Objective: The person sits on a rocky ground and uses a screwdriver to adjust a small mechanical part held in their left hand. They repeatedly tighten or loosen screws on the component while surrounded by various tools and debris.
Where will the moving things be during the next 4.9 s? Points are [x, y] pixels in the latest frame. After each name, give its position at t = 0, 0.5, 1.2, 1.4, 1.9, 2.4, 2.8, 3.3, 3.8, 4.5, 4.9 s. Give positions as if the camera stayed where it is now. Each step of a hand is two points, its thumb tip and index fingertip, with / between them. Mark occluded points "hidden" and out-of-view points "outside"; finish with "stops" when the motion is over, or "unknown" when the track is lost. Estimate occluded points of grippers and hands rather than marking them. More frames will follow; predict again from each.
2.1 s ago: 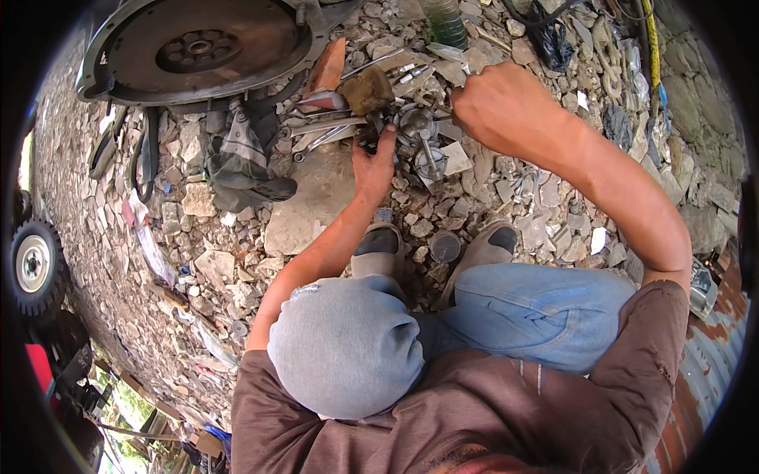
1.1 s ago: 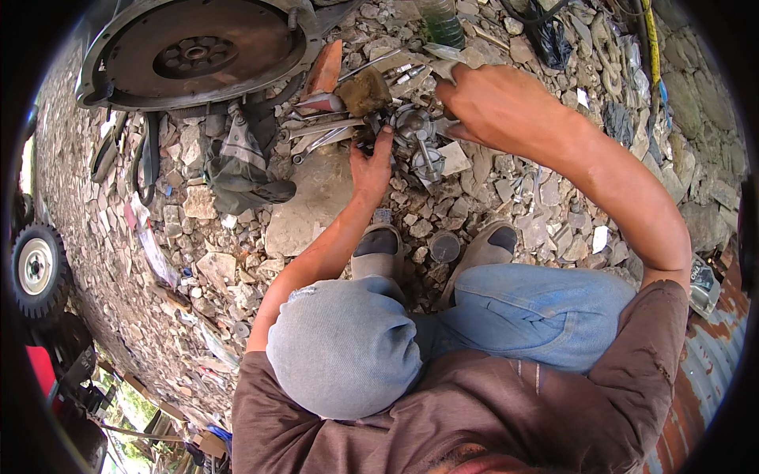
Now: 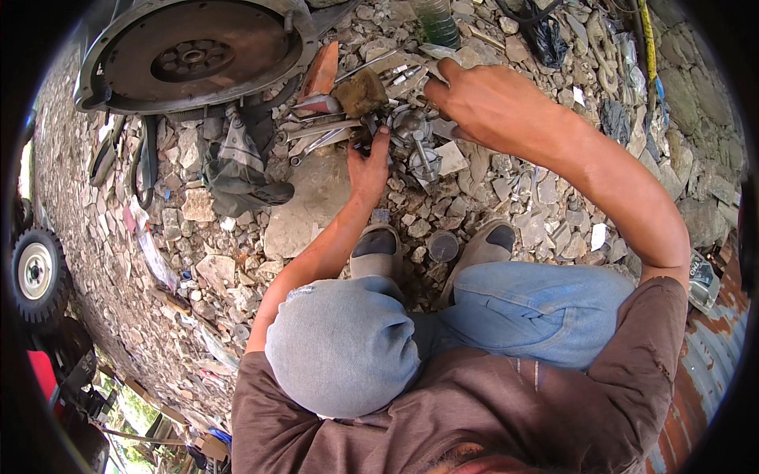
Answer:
right hand: [459, 108]/[458, 101] [471, 112]/[467, 104] [475, 137]/[481, 125] [469, 137]/[476, 124] [465, 138]/[468, 123] [468, 138]/[467, 124] [468, 137]/[467, 130] [450, 146]/[463, 149] [452, 144]/[455, 133] [471, 142]/[480, 138] [465, 133]/[465, 129]

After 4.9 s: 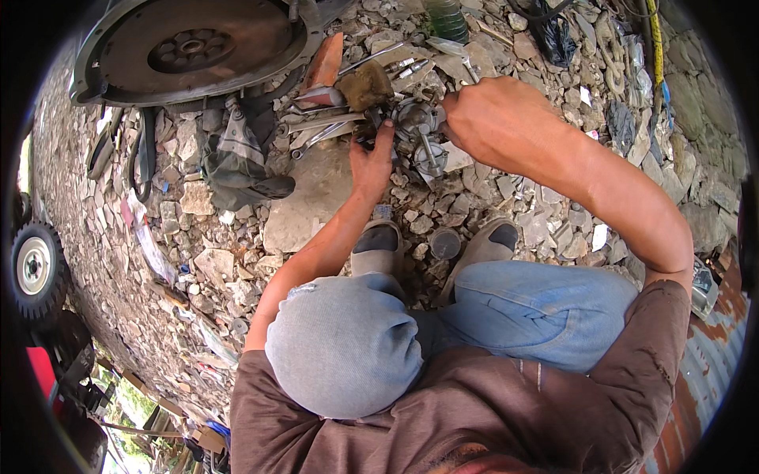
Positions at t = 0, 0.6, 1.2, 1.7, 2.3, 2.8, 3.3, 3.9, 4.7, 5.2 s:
dark-handled screwdriver: [442, 110] [442, 112] [449, 119] [449, 103] [452, 125] [455, 119] [453, 108] [456, 113] [462, 117] [430, 109]
right hand: [473, 131]/[472, 127] [460, 135]/[458, 123] [468, 123]/[465, 112] [469, 127]/[465, 113] [463, 129]/[462, 111] [479, 122]/[473, 109] [468, 128]/[463, 113] [484, 130]/[481, 119] [491, 125]/[486, 112] [456, 138]/[452, 129]

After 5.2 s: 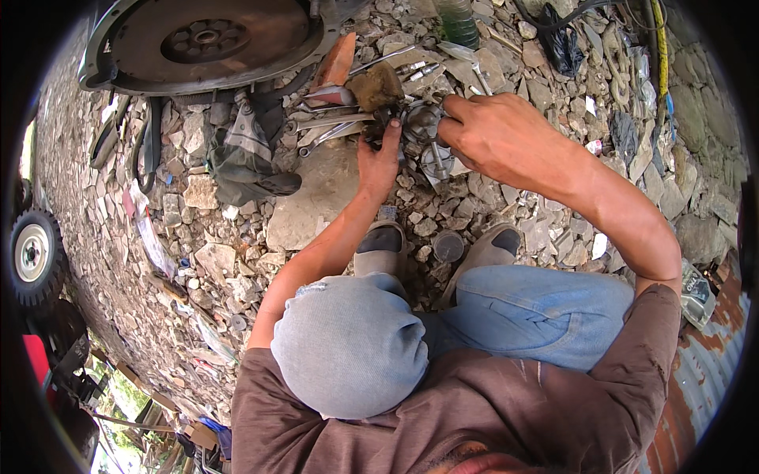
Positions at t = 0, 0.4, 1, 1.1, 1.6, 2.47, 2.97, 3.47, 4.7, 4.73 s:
dark-handled screwdriver: [444, 113] [441, 116] [438, 121] [433, 124] [434, 123] [428, 122] [421, 118] [427, 121] hidden hidden
right hand: [468, 142]/[464, 133] [468, 143]/[463, 132] [462, 148]/[458, 137] [454, 148]/[454, 138] [455, 139]/[461, 130] [435, 137]/[455, 134] [455, 146]/[464, 143] [455, 135]/[463, 131] [439, 130]/[441, 123] [443, 130]/[446, 124]

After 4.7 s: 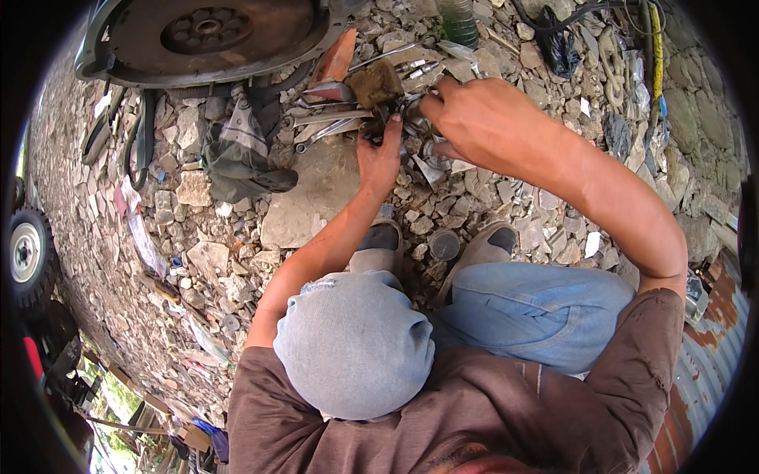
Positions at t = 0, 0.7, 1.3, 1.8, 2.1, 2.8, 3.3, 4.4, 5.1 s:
right hand: [447, 127]/[449, 121] [452, 127]/[451, 116] [458, 124]/[452, 107] [466, 124]/[463, 114] [459, 117]/[457, 99] [433, 98]/[448, 91] [435, 92]/[446, 83] [458, 118]/[456, 103] [436, 113]/[438, 97]

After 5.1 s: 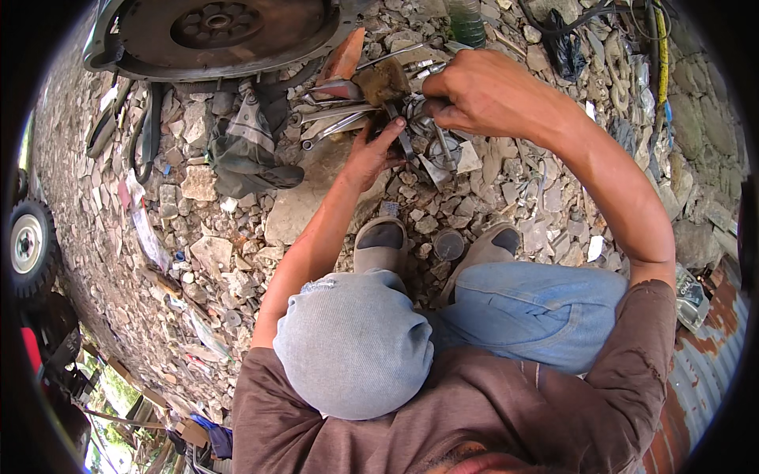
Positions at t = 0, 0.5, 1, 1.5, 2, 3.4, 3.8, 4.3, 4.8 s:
dark-handled screwdriver: [431, 104] [428, 104] [421, 98] [415, 91] [408, 85] [422, 98] [398, 99] [408, 97] hidden
right hand: [443, 112]/[445, 97] [442, 113]/[445, 97] [423, 110]/[424, 98] [424, 107]/[429, 99] [402, 93]/[405, 74] [429, 108]/[440, 90] [420, 107]/[431, 94] [422, 100]/[435, 90] [423, 104]/[428, 97]

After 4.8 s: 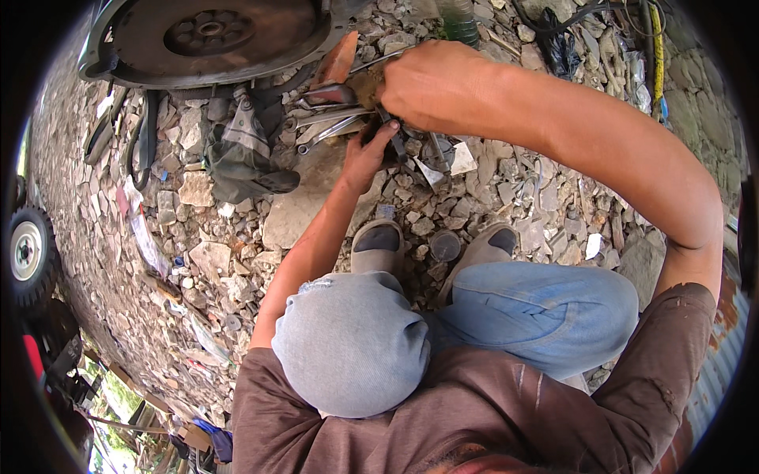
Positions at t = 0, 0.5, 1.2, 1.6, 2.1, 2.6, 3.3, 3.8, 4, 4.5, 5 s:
dark-handled screwdriver: hidden hidden hidden hidden hidden hidden hidden [402, 82] [403, 99] [409, 103] [402, 99]
right hand: [416, 107]/[421, 100] [426, 106]/[426, 97] [426, 109]/[427, 94] [426, 106]/[412, 85] [409, 107]/[395, 82] [409, 108]/[382, 86] [418, 107]/[391, 84] [426, 96]/[413, 77] [420, 97]/[407, 83] [421, 99]/[408, 87] [432, 106]/[416, 90]

